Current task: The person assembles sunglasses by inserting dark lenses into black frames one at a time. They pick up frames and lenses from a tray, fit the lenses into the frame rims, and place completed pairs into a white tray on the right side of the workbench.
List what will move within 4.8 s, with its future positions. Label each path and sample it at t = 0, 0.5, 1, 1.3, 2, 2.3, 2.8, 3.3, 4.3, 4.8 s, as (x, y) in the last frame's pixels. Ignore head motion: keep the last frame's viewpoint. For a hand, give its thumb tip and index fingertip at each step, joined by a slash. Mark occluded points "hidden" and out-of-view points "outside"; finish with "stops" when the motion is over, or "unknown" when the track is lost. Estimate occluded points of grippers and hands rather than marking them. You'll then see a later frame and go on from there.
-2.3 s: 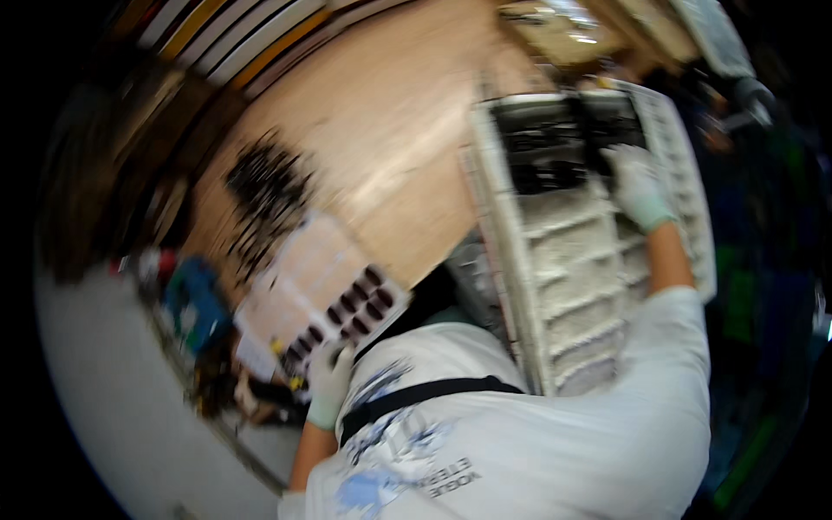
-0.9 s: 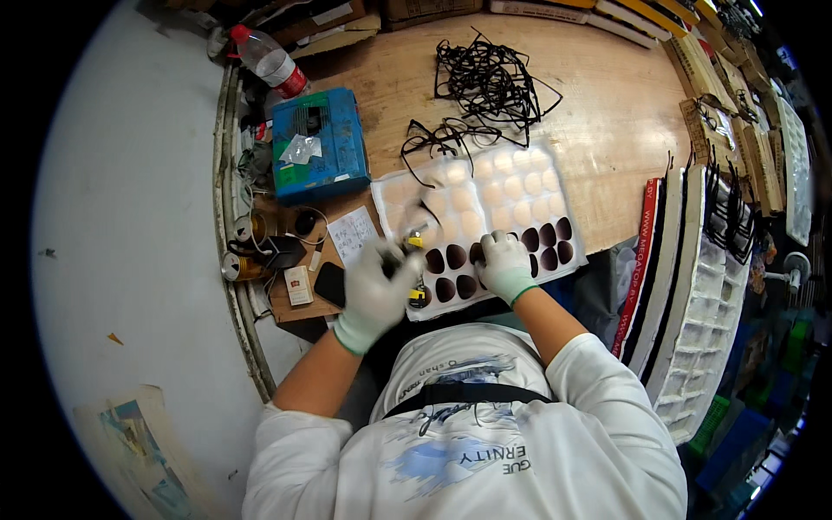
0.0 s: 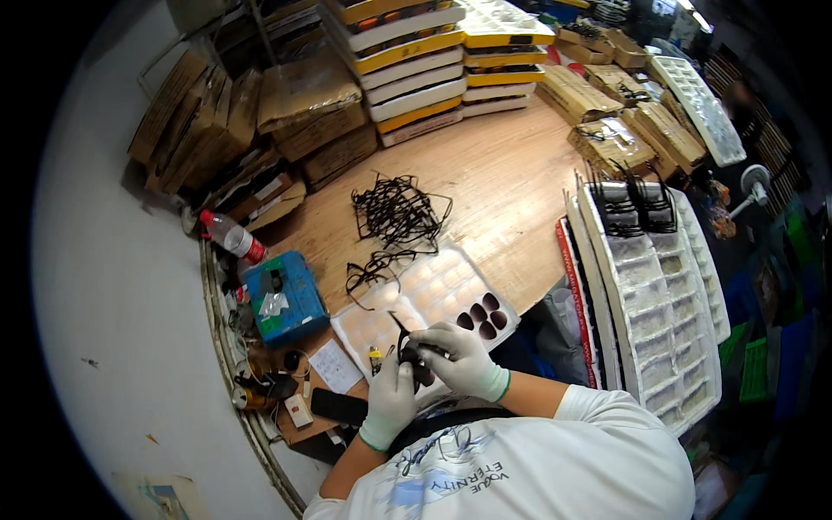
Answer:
black sunglasses frame: (411, 354) (418, 375) (400, 386) (411, 394) (458, 364) (477, 330) (469, 334) (440, 369) (440, 371) (485, 298)
dark tinted lens: (413, 355) (420, 369) (401, 376) (412, 387) (457, 362) (475, 322) (469, 328) (439, 366) (431, 373) (493, 306)
left hand: (407, 365)/(417, 360) (410, 388)/(419, 387) (393, 392)/(407, 393) (401, 402)/(414, 407) (449, 383)/(455, 383) (468, 348)/(480, 346) (462, 350)/(474, 350) (431, 385)/(437, 388) (444, 383)/(439, 378) (451, 343)/(438, 338)
right hand: (424, 352)/(418, 339) (429, 375)/(429, 381) (415, 387)/(418, 385) (419, 402)/(419, 405) (466, 356)/(458, 368) (484, 313)/(476, 326) (478, 331)/(477, 341) (453, 373)/(455, 377) (458, 370)/(458, 348) (509, 321)/(491, 302)

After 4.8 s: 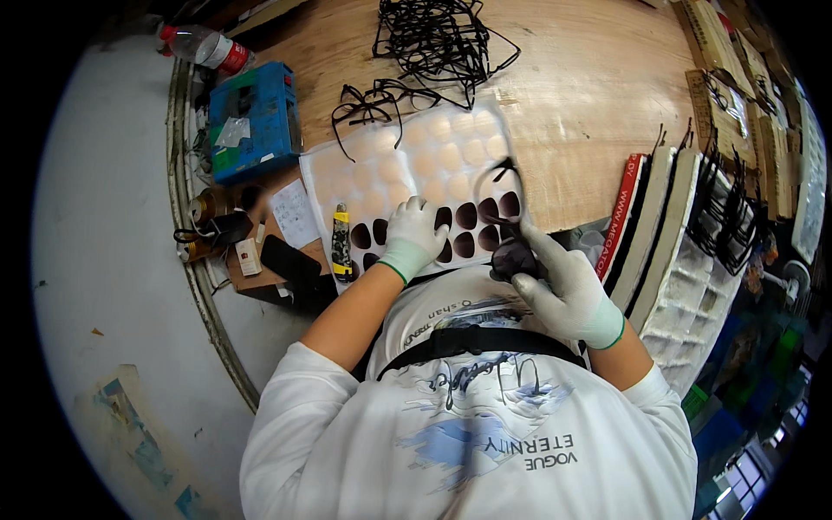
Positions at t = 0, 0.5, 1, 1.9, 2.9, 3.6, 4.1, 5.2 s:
black sunglasses frame: (507, 227) (493, 217) (438, 276) (350, 344) (349, 341) (378, 316) (533, 205) (559, 185)
black sunglasses frame: hidden hidden hidden hidden hidden hidden (396, 95) (414, 156)
black sunglasses frame: (363, 108) (363, 108) (363, 108) (363, 108) (363, 108) (363, 108) (365, 100) (387, 175)
dark tinted lens: (512, 259) (500, 241) (440, 294) hidden hidden hidden hidden hidden
dark tinted lens: (443, 217) (443, 214) (373, 287) (327, 358) (330, 361) (359, 331) hidden hidden
left hand: (442, 227)/(430, 214) (450, 223)/(437, 204) (400, 271)/(396, 261) (344, 337)/(359, 321) (352, 341)/(355, 340) (371, 329)/(371, 317) (346, 106)/(337, 93) (387, 219)/(383, 215)
right hand: (521, 280)/(512, 237) (502, 253)/(488, 217) (439, 301)/(437, 266) (369, 344)/(366, 335) (377, 354)/(363, 332) (392, 335)/(402, 323) (532, 221)/(529, 203) (403, 190)/(431, 164)

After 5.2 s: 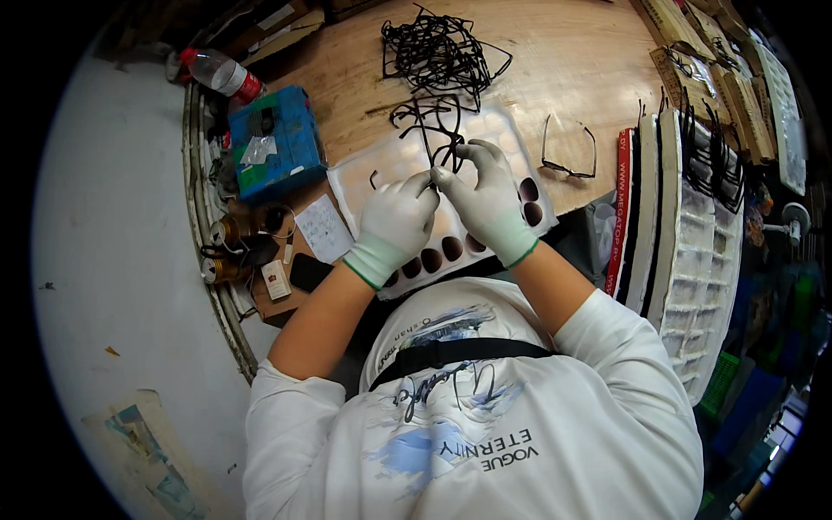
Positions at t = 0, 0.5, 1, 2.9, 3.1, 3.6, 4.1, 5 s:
black sunglasses frame: (449, 146) (491, 162) (432, 264) (392, 339) (392, 337) (385, 353) (398, 345) (598, 176)
black sunglasses frame: (422, 169) (431, 159) (443, 186) stops
dark tinted lens: (430, 260) (430, 260) hidden (424, 297) (423, 296) (424, 305) (447, 305) (557, 240)
dark tinted lens: (451, 248) (451, 248) (451, 248) (451, 248) (451, 248) (451, 248) (451, 248) (471, 243)
left hand: (429, 206)/(426, 201) (412, 198)/(414, 190) (433, 275)/(428, 255) (407, 328)/(419, 323) (404, 329)/(415, 323) (400, 339)/(410, 328) (432, 334)/(426, 327) (467, 250)/(459, 236)
right hand: (445, 173)/(463, 153) (502, 189)/(497, 185) (457, 265)/(451, 254) (427, 304)/(424, 312) (428, 302)/(432, 306) (426, 321)/(437, 326) (450, 334)/(452, 322) (568, 248)/(551, 194)

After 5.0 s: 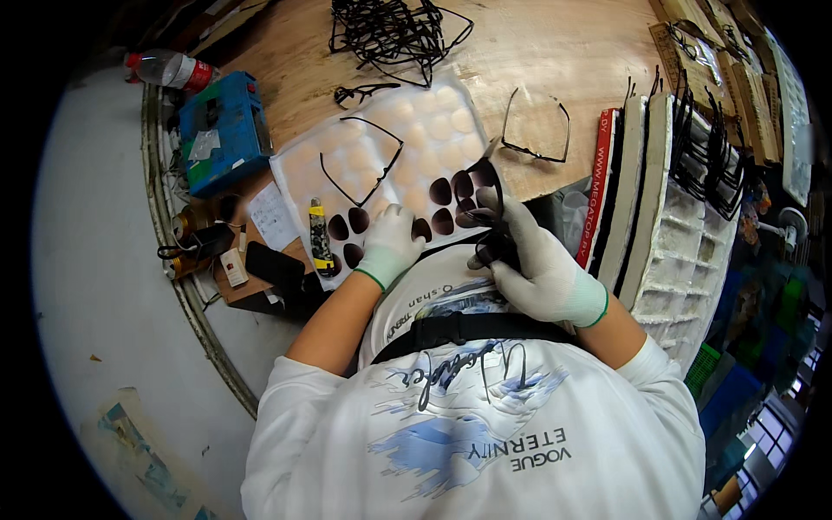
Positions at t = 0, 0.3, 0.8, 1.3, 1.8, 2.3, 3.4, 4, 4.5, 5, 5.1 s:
black sunglasses frame: (491, 214) (473, 214) (374, 300) (349, 314) (355, 307) (516, 189) (532, 151) stops
black sunglasses frame: (382, 175) (382, 175) (382, 175) (382, 175) (382, 175) (382, 175) (322, 266) (343, 274) (348, 301) (371, 298) (383, 303)
dark tinted lens: (495, 246) (472, 242) hidden hidden hidden hidden hidden hidden hidden hidden hidden
dark tinted lens: (421, 230) (412, 232) (374, 294) (351, 313) (356, 306) hidden hidden hidden hidden hidden hidden
dark tinted lens: (358, 220) (358, 220) (358, 220) (358, 220) (358, 220) hidden (358, 219) (315, 302) (312, 324) (333, 320) (341, 326)
left hand: (416, 238)/(409, 222) (410, 234)/(408, 221) (357, 303)/(372, 283) (340, 328)/(349, 319) (351, 325)/(353, 314) (396, 207)/(389, 187) (313, 307)/(320, 282) (330, 303)/(341, 291) (325, 323)/(339, 321) (345, 322)/(353, 315) (357, 322)/(364, 319)
right hand: (502, 260)/(485, 195) (482, 247)/(466, 206) (393, 316)/(377, 307) (371, 332)/(362, 316) (370, 332)/(372, 319) (514, 211)/(507, 183) (369, 222)/(371, 209) (355, 288)/(350, 268) (346, 317)/(351, 305) (371, 311)/(380, 315) (377, 322)/(383, 319)

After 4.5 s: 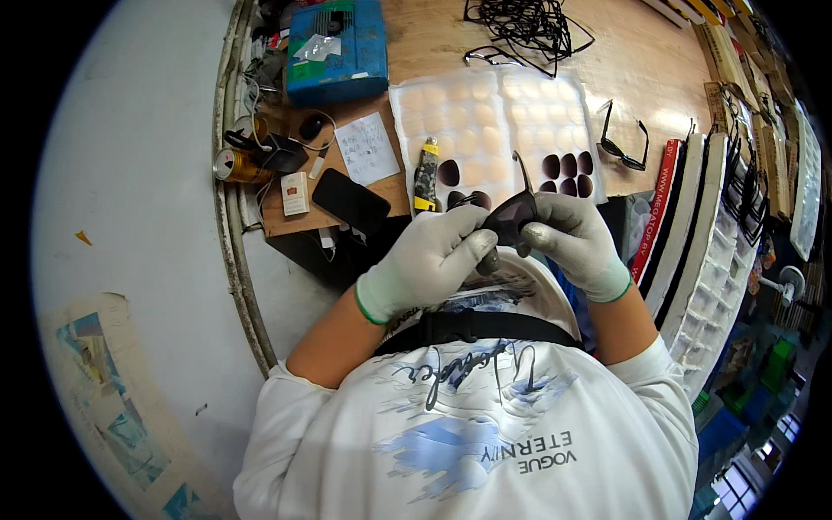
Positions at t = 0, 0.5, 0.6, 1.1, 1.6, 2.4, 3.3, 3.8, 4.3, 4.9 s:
black sunglasses frame: (508, 222) (526, 227) (545, 230) (584, 235) (632, 200) (616, 204) (546, 225) (537, 230) (584, 219) (615, 161)
dark tinted lens: (511, 218) (521, 225) (539, 228) (599, 226) (668, 194) (623, 212) hidden hidden hidden hidden
dark tinted lens: (551, 166) (551, 166) (551, 166) (551, 166) (552, 168) (536, 193) (528, 224) (516, 231) (550, 232) hidden
left hand: (486, 237)/(491, 243) (504, 242)/(502, 241) (522, 242)/(518, 246) (568, 257)/(562, 247) (586, 155)/(577, 147) (557, 186)/(548, 189) (526, 237)/(527, 233) (520, 250)/(523, 243) (569, 234)/(576, 219) (547, 207)/(541, 191)
right hand: (524, 230)/(513, 226) (535, 234)/(530, 246) (552, 241)/(541, 247) (584, 247)/(581, 251) (654, 221)/(656, 217) (607, 229)/(606, 189) (545, 248)/(530, 242) (536, 257)/(530, 245) (568, 247)/(564, 225) (606, 171)/(604, 149)

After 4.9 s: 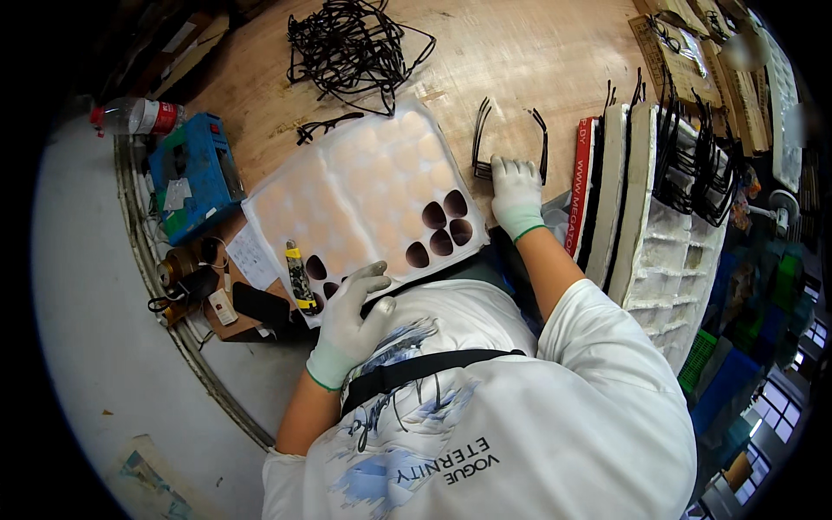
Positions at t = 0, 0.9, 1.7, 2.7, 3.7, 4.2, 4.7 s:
black sunglasses frame: (510, 166) (675, 227) (671, 230) hidden hidden hidden hidden
black sunglasses frame: (510, 169) (673, 229) (671, 233) hidden hidden hidden hidden
black sunglasses frame: (507, 173) (671, 234) (668, 239) hidden hidden hidden hidden
black sunglasses frame: (325, 126) (325, 126) (290, 130) (323, 315) (337, 331) (351, 344) (358, 346)
dark tinted lens: (349, 287) (349, 287) (349, 287) (354, 321) (310, 360) (321, 373) (331, 381)
left hand: (385, 303)/(382, 281) (365, 257)/(366, 244) (270, 150)/(268, 151) (311, 355)/(324, 340) (312, 363)/(324, 356) (323, 373)/(334, 368) (346, 377)/(348, 358)
right hand: (503, 183)/(496, 158) (662, 248)/(665, 222) (587, 245)/(585, 208) (382, 315)/(378, 302) (331, 352)/(335, 348) (351, 370)/(353, 362) (358, 369)/(363, 331)

